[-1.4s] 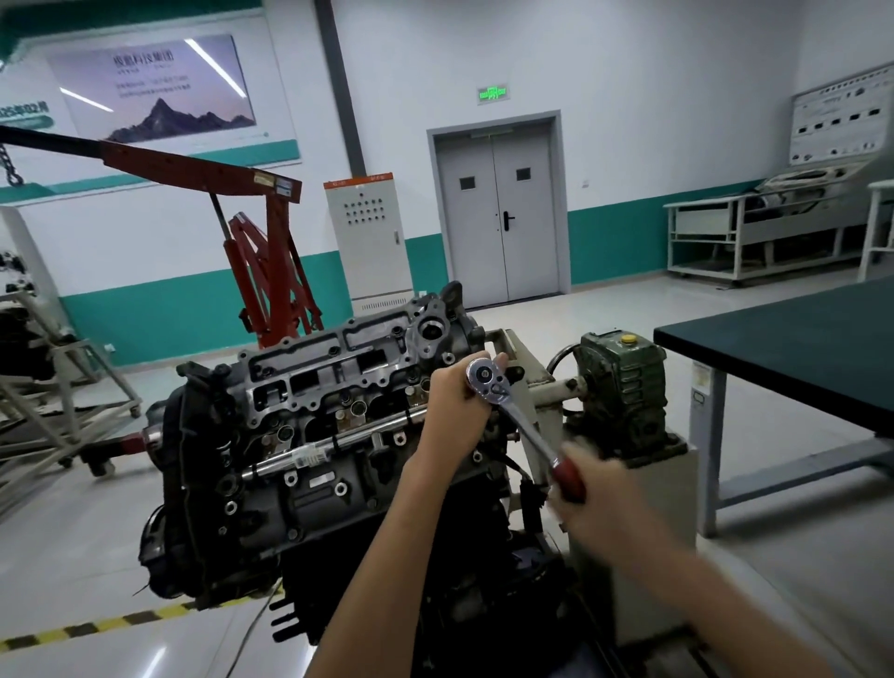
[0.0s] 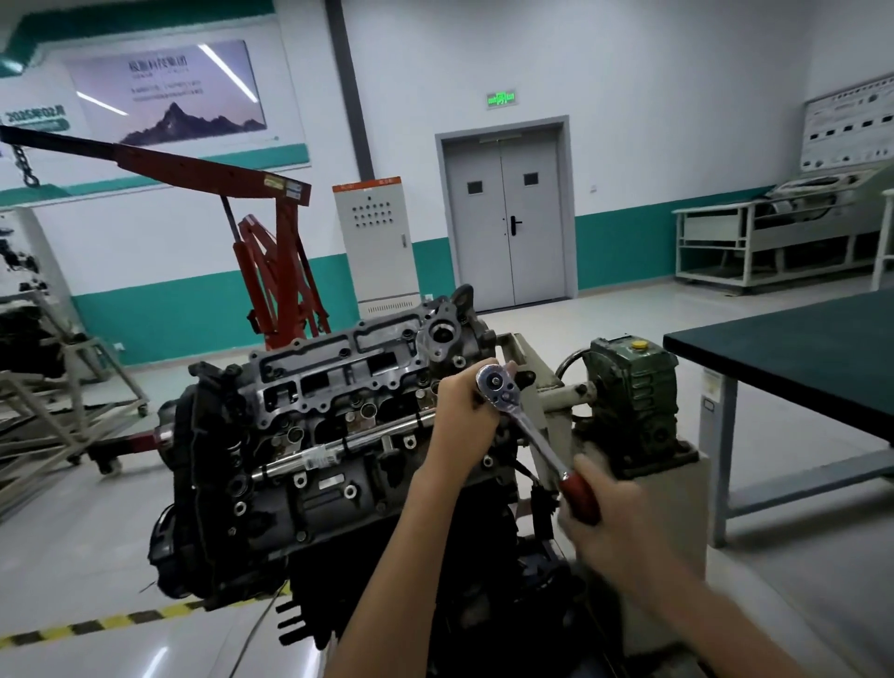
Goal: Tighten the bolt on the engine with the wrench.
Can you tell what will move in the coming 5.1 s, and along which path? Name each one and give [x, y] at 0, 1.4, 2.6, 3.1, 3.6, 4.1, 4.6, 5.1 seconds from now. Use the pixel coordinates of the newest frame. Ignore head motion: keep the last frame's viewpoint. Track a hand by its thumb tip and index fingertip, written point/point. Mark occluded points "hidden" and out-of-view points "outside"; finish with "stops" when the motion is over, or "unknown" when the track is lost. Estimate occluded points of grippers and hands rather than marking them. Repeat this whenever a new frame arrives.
chrome ratchet wrench with red handle: [538, 440] [539, 435] [541, 430] [499, 459] [539, 440] [553, 405] [495, 460] [534, 454]
right hand: [552, 508]/[562, 496] [549, 500]/[556, 496] [562, 489]/[558, 471] [475, 534]/[473, 523] [554, 500]/[559, 484] [599, 442]/[581, 425] [465, 539]/[476, 493] [543, 523]/[548, 488]

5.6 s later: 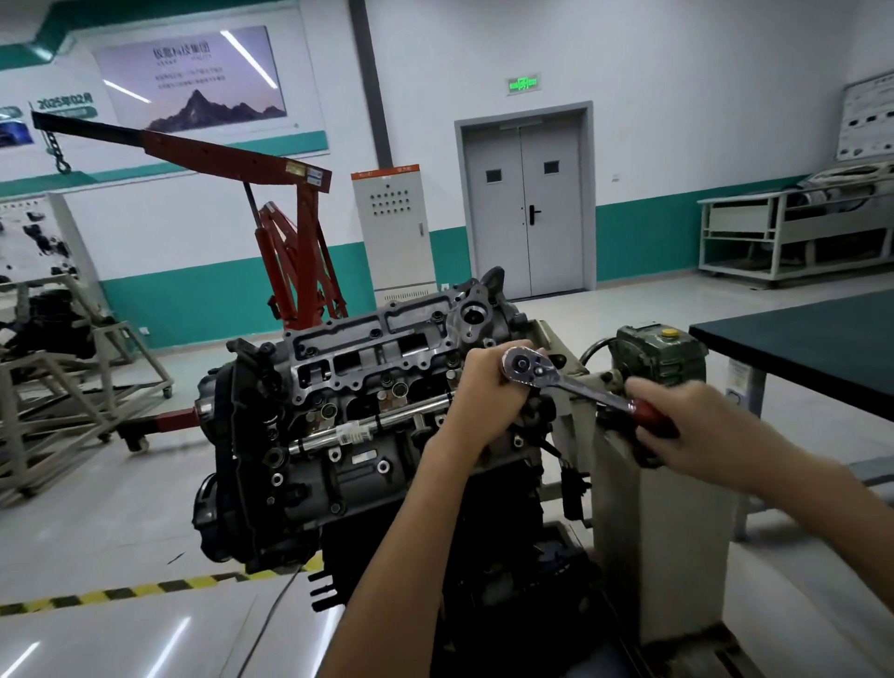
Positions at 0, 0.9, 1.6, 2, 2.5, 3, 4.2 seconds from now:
chrome ratchet wrench with red handle: [590, 393] [572, 409] [573, 402] [540, 441] [546, 442] [584, 392] [537, 442]
left hand: [533, 357]/[528, 380] [543, 344]/[528, 386] [535, 345]/[523, 383] [543, 350]/[518, 386] [543, 341]/[528, 380] [535, 352]/[515, 387] [537, 344]/[519, 381]
right hand: [635, 440]/[620, 415] [593, 461]/[603, 469] [599, 453]/[608, 458] [530, 517]/[530, 513] [532, 508]/[537, 495] [621, 428]/[608, 410] [530, 520]/[531, 518]

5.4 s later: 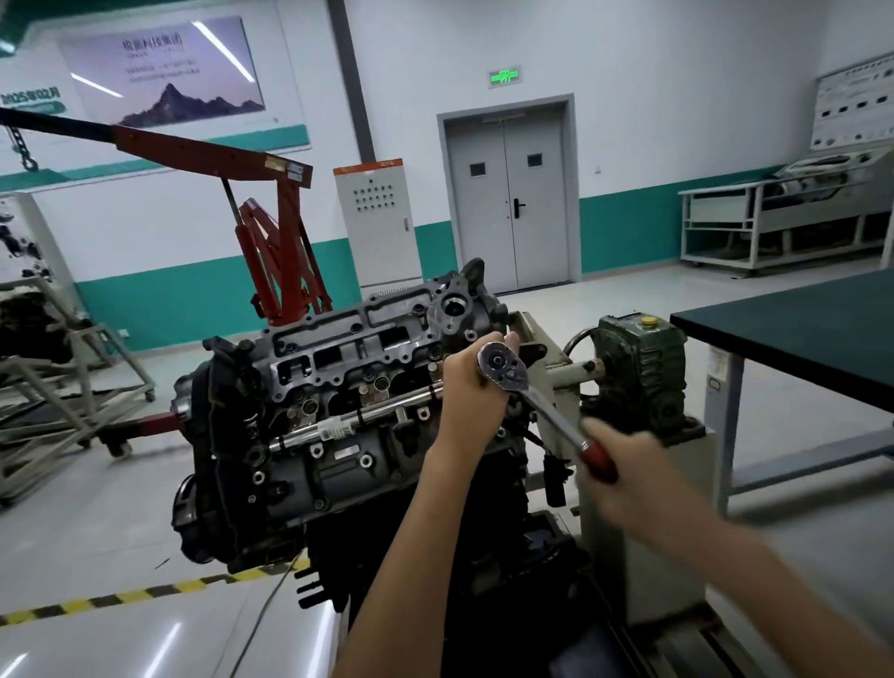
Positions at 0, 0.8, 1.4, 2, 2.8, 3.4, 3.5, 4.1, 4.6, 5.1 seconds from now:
chrome ratchet wrench with red handle: [549, 412] [545, 417] [556, 383] [567, 392] [575, 383] [552, 421] [565, 394] [541, 430] [514, 443] [566, 401]
left hand: [511, 337]/[495, 380] [514, 335]/[498, 379] [511, 340]/[494, 377] [518, 346]/[506, 378] [521, 346]/[507, 383] [526, 355]/[497, 391] [537, 352]/[505, 385] [524, 338]/[501, 383] [512, 327]/[497, 379] [522, 337]/[504, 381]
right hand: [570, 470]/[571, 452] [568, 476]/[571, 475] [600, 414]/[598, 400] [608, 433]/[602, 425] [615, 415]/[602, 396] [579, 476]/[577, 466] [603, 427]/[601, 421] [554, 503]/[557, 506] [492, 520]/[492, 511] [600, 439]/[595, 425]

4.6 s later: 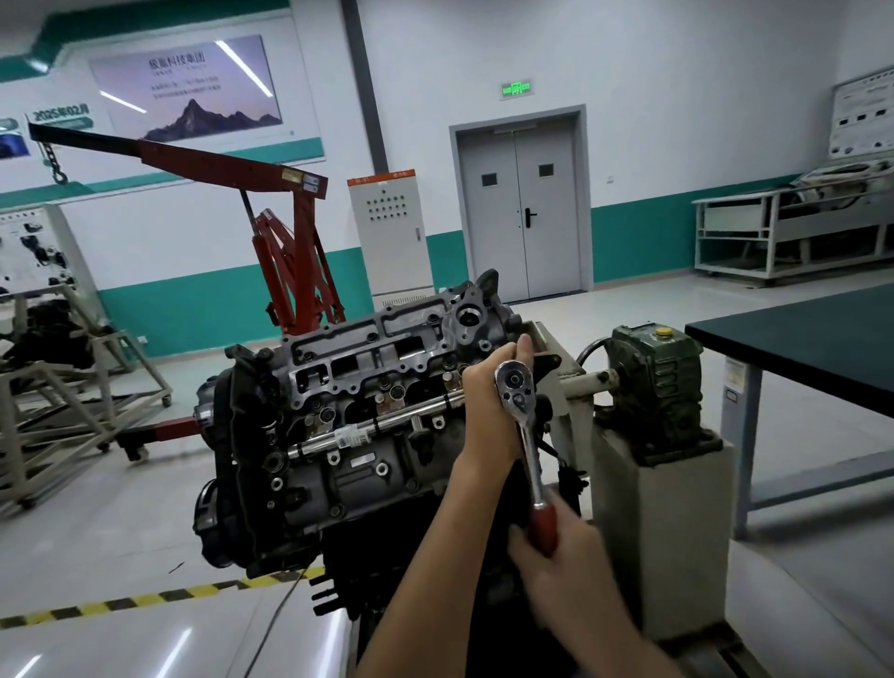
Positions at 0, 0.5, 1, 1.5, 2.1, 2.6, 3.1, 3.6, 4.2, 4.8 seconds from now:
chrome ratchet wrench with red handle: [529, 453] [581, 412] [560, 441] [524, 456] [537, 453] [579, 405] [562, 433] [541, 450] [571, 420] [575, 396]
right hand: [508, 530]/[508, 521] [616, 451]/[611, 437] [578, 511]/[576, 500] [500, 538]/[498, 535] [523, 531]/[528, 529] [619, 439]/[608, 426] [588, 495]/[586, 493] [532, 525]/[540, 528] [603, 472]/[600, 453] [614, 419]/[605, 397]

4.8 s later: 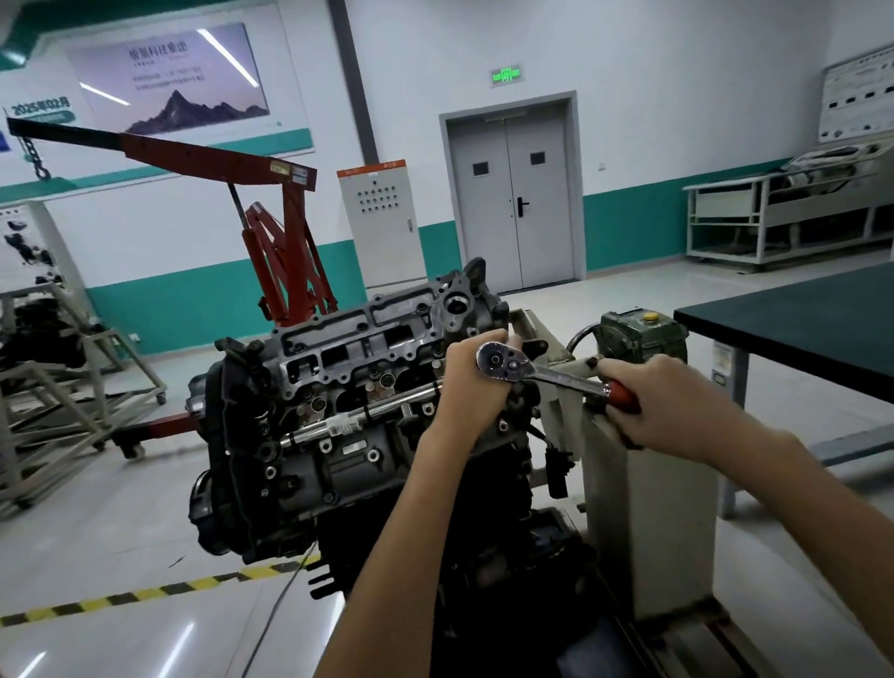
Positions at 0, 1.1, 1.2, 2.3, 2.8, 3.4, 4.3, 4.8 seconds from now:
chrome ratchet wrench with red handle: [559, 379] [508, 440] [532, 428] [560, 395] [552, 407] [540, 430] [577, 389] [523, 437]
right hand: [596, 400]/[588, 380] [485, 522]/[493, 522] [542, 503]/[548, 501] [599, 433]/[594, 417] [586, 452]/[583, 440] [560, 492]/[557, 486] [625, 431]/[612, 408] [528, 507]/[528, 499]

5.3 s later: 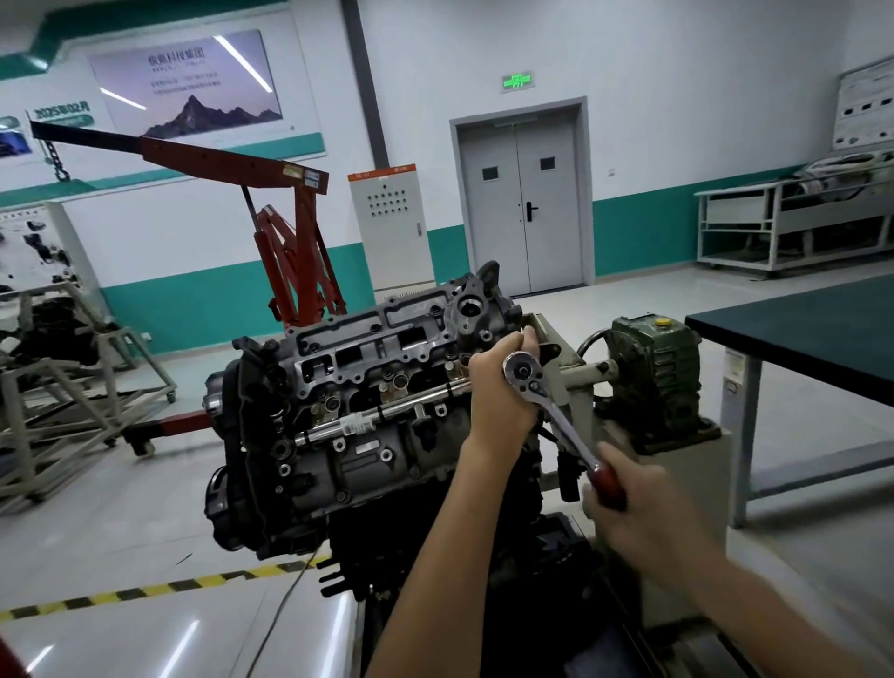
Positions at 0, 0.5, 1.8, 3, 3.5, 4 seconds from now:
chrome ratchet wrench with red handle: [567, 429] [588, 382] [571, 407] [531, 438] [570, 392] [568, 409]
left hand: [529, 331]/[522, 377] [542, 349]/[518, 383] [537, 342]/[517, 378] [528, 329]/[515, 373] [530, 338]/[512, 378] [535, 341]/[517, 379]
right hand: [583, 492]/[585, 469] [639, 410]/[625, 391] [604, 460]/[599, 450] [512, 509]/[518, 506] [611, 427]/[604, 406] [601, 458]/[598, 445]

